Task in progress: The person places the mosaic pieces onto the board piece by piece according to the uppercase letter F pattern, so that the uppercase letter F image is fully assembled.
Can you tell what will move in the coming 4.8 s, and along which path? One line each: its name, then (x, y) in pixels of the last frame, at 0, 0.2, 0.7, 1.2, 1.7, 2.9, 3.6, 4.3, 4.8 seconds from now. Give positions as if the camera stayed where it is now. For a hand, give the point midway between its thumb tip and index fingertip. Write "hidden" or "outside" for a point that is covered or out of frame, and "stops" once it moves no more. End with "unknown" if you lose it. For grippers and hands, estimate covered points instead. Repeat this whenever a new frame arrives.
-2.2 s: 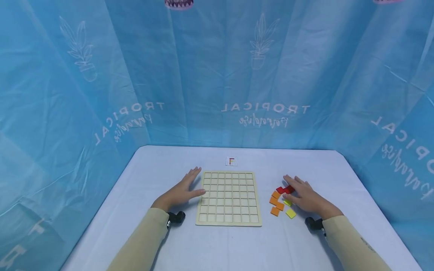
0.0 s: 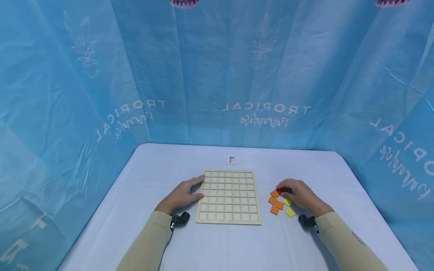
red square tile: (279, 190) (279, 189) (266, 178) (242, 179) (229, 176) (220, 179) stops
right hand: (273, 191) (273, 189) (260, 178) (237, 179) (223, 176) (214, 178) (259, 167) (287, 183) (286, 185)

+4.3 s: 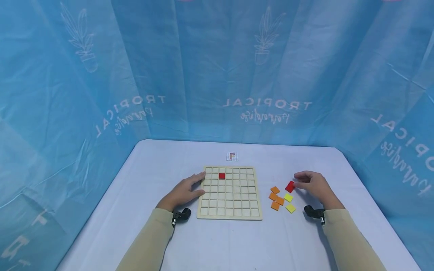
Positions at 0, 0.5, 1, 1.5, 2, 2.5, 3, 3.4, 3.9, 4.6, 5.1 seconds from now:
red square tile: (292, 184) (292, 182) (292, 182) (292, 182) (292, 180) (290, 172) (274, 167) (255, 171) (238, 174) (229, 176) (229, 176)
right hand: (288, 180) (286, 181) (288, 181) (287, 181) (287, 180) (285, 172) (270, 166) (249, 170) (233, 173) (223, 175) (224, 175)

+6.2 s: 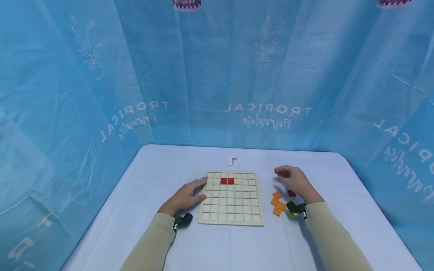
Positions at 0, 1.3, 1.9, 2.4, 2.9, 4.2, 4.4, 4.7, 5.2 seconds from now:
red square tile: (292, 193) (292, 193) (287, 183) (272, 176) (248, 176) (237, 181) stops
right hand: (270, 175) (285, 193) (281, 183) (266, 177) (241, 176) (231, 180) (232, 180) (233, 180) (251, 176)

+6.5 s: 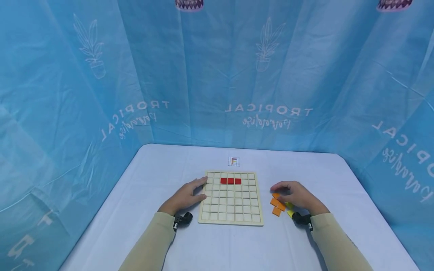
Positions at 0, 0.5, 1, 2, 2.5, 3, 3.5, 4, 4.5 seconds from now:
orange square tile: (276, 196) (275, 195) (274, 192) (258, 184) (237, 186) (224, 187) stops
right hand: (269, 194) (268, 193) (266, 190) (250, 182) (230, 185) (217, 186) (215, 185) (218, 185) (246, 182)

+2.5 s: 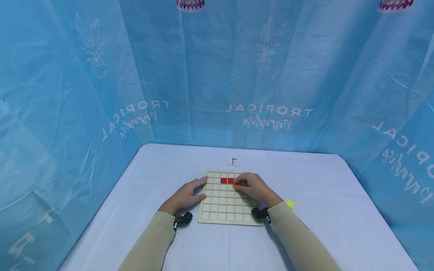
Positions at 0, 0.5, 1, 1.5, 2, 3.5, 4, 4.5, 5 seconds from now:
orange square tile: (237, 186) (224, 187) stops
orange square tile: (274, 202) (274, 202) (274, 202) (274, 202) (274, 202) (274, 201) (271, 195) (257, 189) (240, 189)
right hand: (230, 185) (217, 186) (215, 185) (218, 185) (246, 182) (265, 200) (262, 194) (249, 189) (232, 190)

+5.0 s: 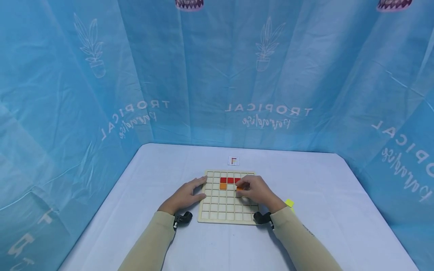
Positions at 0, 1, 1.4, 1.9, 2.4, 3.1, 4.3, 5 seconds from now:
orange square tile: (239, 188) (222, 191) stops
orange square tile: (281, 206) (281, 206) (281, 206) (281, 206) (281, 206) (281, 206) (281, 202) (267, 191)
right hand: (231, 189) (214, 192) (215, 192) (240, 184) (265, 188) (273, 198) (273, 202) (260, 189)

